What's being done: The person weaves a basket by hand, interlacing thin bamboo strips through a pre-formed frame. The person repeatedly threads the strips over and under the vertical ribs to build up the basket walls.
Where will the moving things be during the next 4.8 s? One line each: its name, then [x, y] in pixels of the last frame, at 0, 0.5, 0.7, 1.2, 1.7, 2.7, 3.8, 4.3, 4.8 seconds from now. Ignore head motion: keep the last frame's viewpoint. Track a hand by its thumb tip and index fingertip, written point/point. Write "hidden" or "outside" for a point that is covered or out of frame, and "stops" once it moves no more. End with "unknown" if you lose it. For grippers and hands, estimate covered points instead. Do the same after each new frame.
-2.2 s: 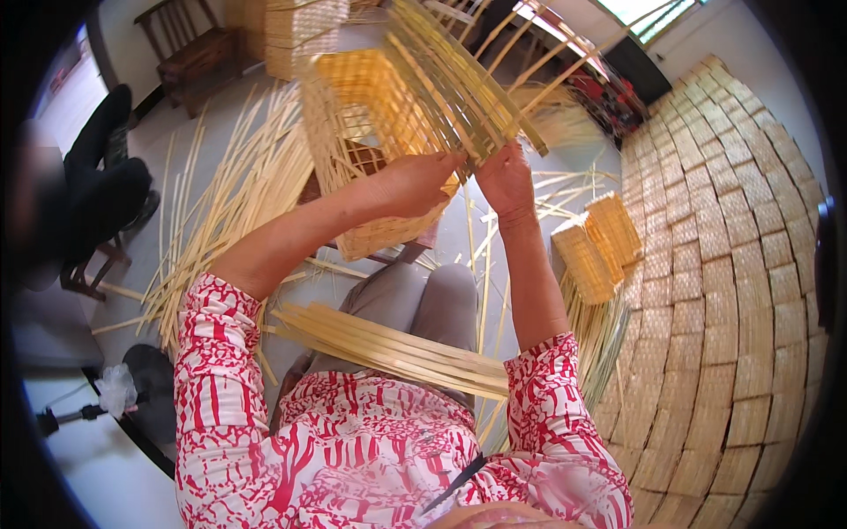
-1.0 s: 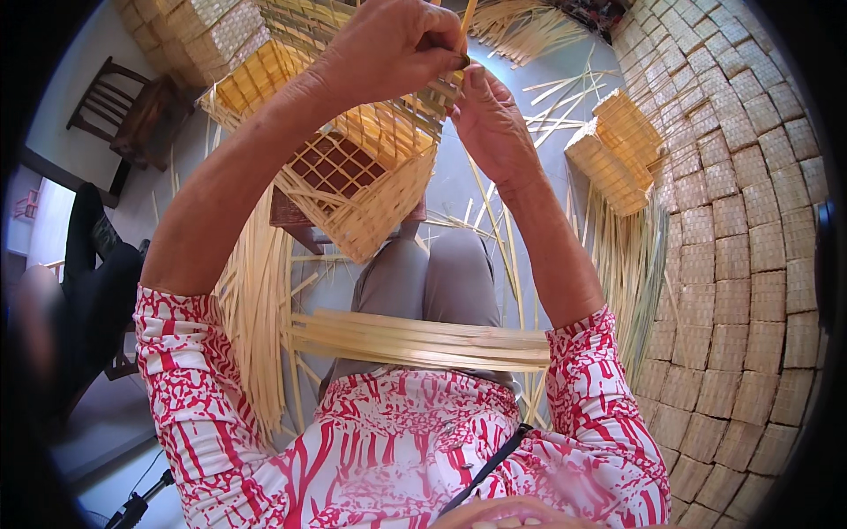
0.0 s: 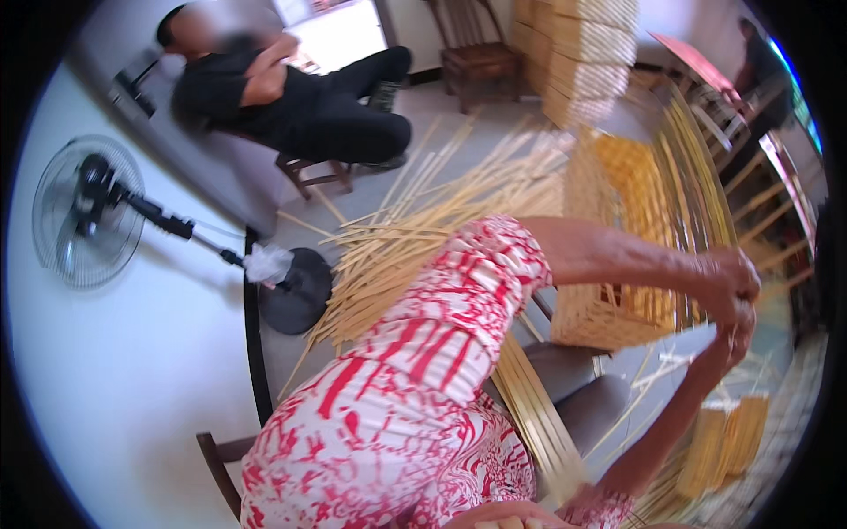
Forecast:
partly woven bamboo basket: [642, 231] [632, 216] [632, 218] [628, 216] [638, 227] [642, 237] [639, 224] [639, 225] [645, 227]
left hand: [736, 315]/[739, 305] [729, 299]/[732, 289] [728, 298]/[727, 288] [734, 298]/[735, 284] [720, 298]/[745, 230] [717, 284]/[729, 271] [712, 255]/[712, 249] [712, 260]/[712, 252] [702, 284]/[724, 274]
right hand: [730, 304]/[740, 288] [728, 288]/[744, 277] [721, 294]/[740, 276] [743, 308]/[741, 281] [741, 278]/[732, 269] [746, 281]/[736, 276] [733, 262]/[733, 279] [726, 264]/[730, 275] [735, 267]/[731, 281]

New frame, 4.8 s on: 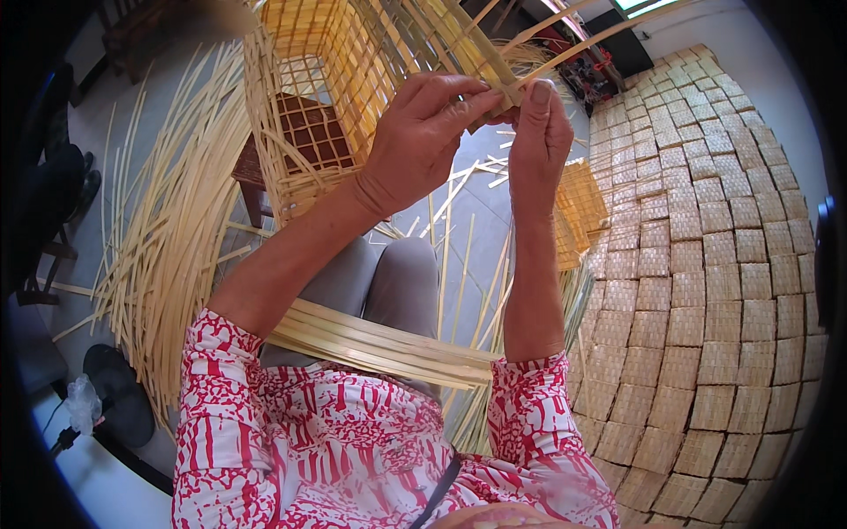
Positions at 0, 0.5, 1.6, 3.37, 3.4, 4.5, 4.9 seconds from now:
partly woven bamboo basket: [347, 86] [361, 73] [344, 78] [346, 78] [346, 78] [312, 116] [328, 111]
left hand: [462, 116]/[495, 94] [373, 161]/[386, 79] [448, 148]/[451, 125] [339, 171]/[336, 145] [320, 149]/[316, 126] outside [267, 3]/[312, 6]
right hand: [508, 82]/[507, 98] [540, 98]/[534, 91] [483, 132]/[474, 123] outside outside [299, 10]/[291, 17] [314, 16]/[302, 13]

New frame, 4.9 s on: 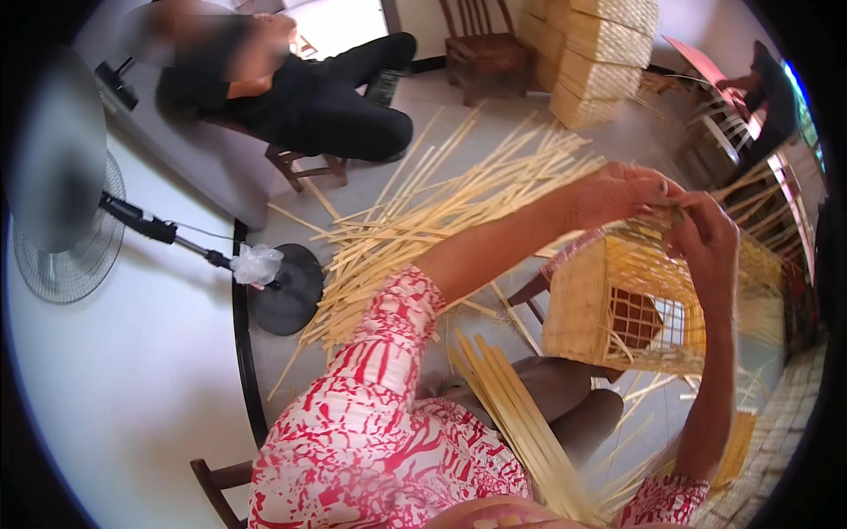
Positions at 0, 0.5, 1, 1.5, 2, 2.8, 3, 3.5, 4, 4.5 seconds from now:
partly woven bamboo basket: [655, 284] [662, 285] [655, 285] [656, 285] [669, 292] [676, 292] [674, 290] [669, 291] [674, 295] [667, 290]
left hand: [659, 178]/[675, 194] [656, 215]/[667, 198] [668, 210]/[670, 204] [676, 201]/[674, 204] [662, 189]/[659, 181] [663, 175]/[660, 176] [659, 165]/[658, 168] [672, 178]/[659, 178] [662, 184]/[656, 174] [646, 181]/[647, 176]
right hand: [679, 209]/[671, 200] [668, 203]/[661, 201] [676, 198]/[662, 203] [679, 214]/[662, 202] [668, 207]/[669, 164] [655, 186]/[688, 166] [657, 197]/[689, 164] [668, 208]/[695, 165] [673, 206]/[690, 175] [669, 192]/[667, 182]

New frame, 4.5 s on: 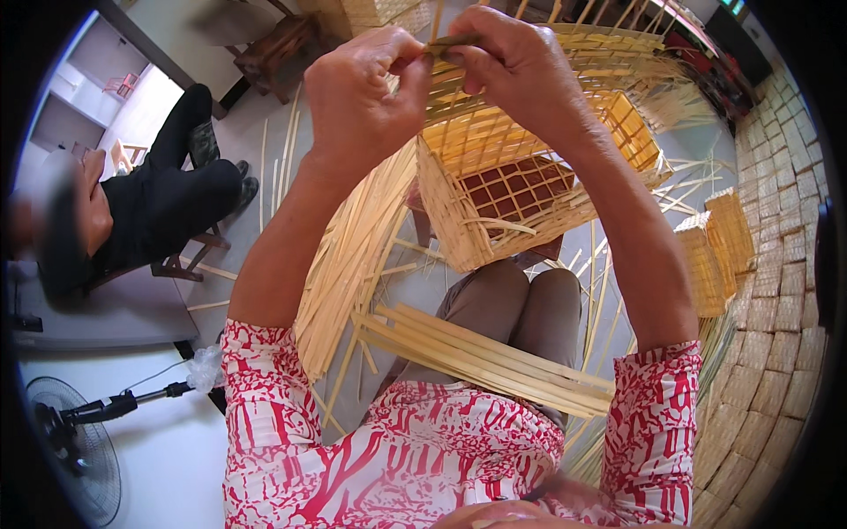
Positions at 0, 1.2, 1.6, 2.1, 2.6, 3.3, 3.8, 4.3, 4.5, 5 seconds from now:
partly woven bamboo basket: [536, 152] [498, 132] [547, 146] [499, 130] [489, 127] [502, 139] [535, 161] [541, 162] [549, 174] [553, 177]
left hand: [425, 57]/[423, 52] [493, 80]/[466, 47] [461, 129]/[451, 107] [461, 211]/[450, 172] [570, 263]/[596, 246] [512, 292]/[537, 280] [682, 111]/[684, 88] [701, 105]/[689, 100] [707, 130]/[697, 112] [695, 148]/[703, 150]
right hand: [468, 50]/[462, 40] [541, 54]/[525, 28] [606, 235]/[603, 224] [577, 171]/[580, 141] [666, 178]/[650, 161] [687, 139]/[671, 127] [685, 152]/[673, 138] [683, 147]/[669, 130] [688, 150]/[678, 129] [681, 138]/[669, 126]

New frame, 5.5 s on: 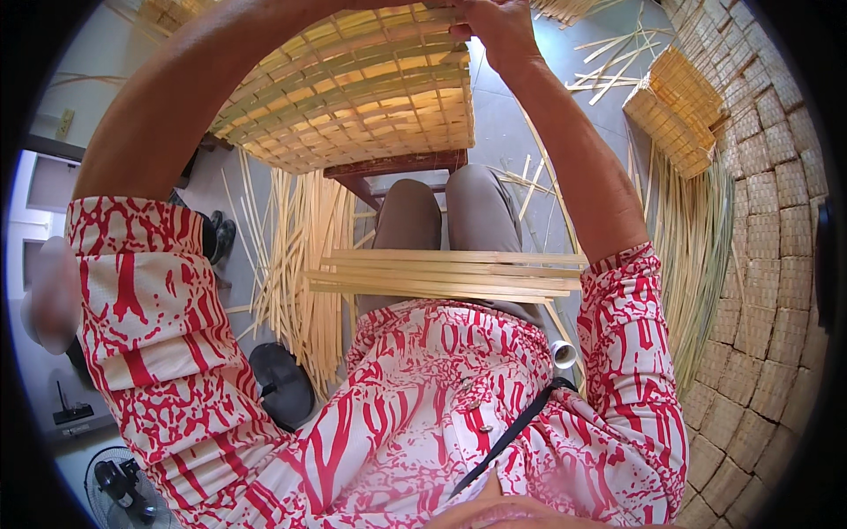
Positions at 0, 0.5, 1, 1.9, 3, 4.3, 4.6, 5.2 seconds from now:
partly woven bamboo basket: [355, 95] [366, 102] [342, 93] [321, 102] [316, 103] [306, 115] [306, 113] [315, 111]
left hand: outside [468, 2]/outside outside [375, 41]/[386, 16] [361, 47]/[366, 45] [354, 74]/[363, 62] [348, 42]/[356, 38] [366, 15]/[361, 15]
right hand: outside outside outside outside outside [394, 48]/[398, 37] [383, 42]/[394, 32] [398, 25]/[403, 23]

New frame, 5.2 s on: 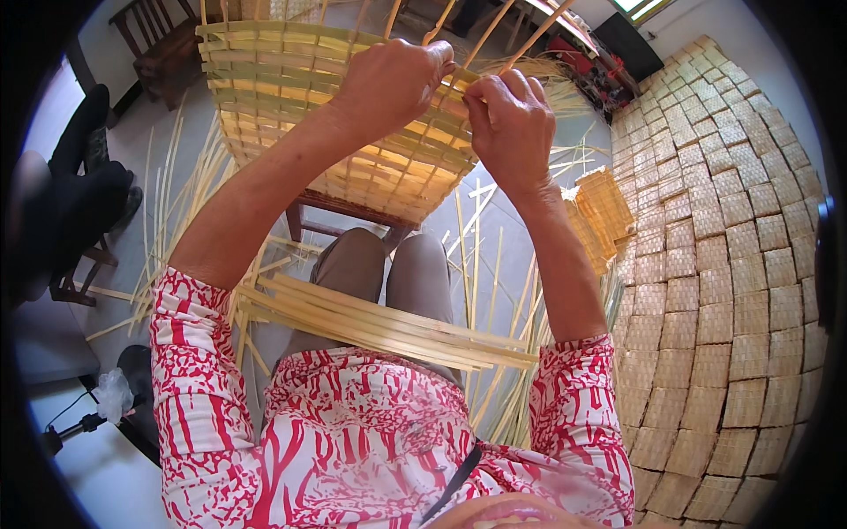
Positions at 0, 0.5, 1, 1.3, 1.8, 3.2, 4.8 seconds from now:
partly woven bamboo basket: [344, 122] [347, 122] [362, 121] [349, 115] [359, 119] [352, 115] [362, 108]
left hand: [453, 69]/[442, 62] [458, 72]/[443, 66] [457, 68]/[456, 74] [462, 71]/[463, 76] [470, 71]/[471, 79] [439, 56]/[439, 53] [478, 102]/[483, 92]
right hand: [472, 95]/[480, 97] [473, 102]/[479, 102] [432, 143]/[429, 132] [480, 66]/[465, 51] [484, 66]/[476, 62] [496, 127]/[486, 120] [496, 109]/[486, 98]

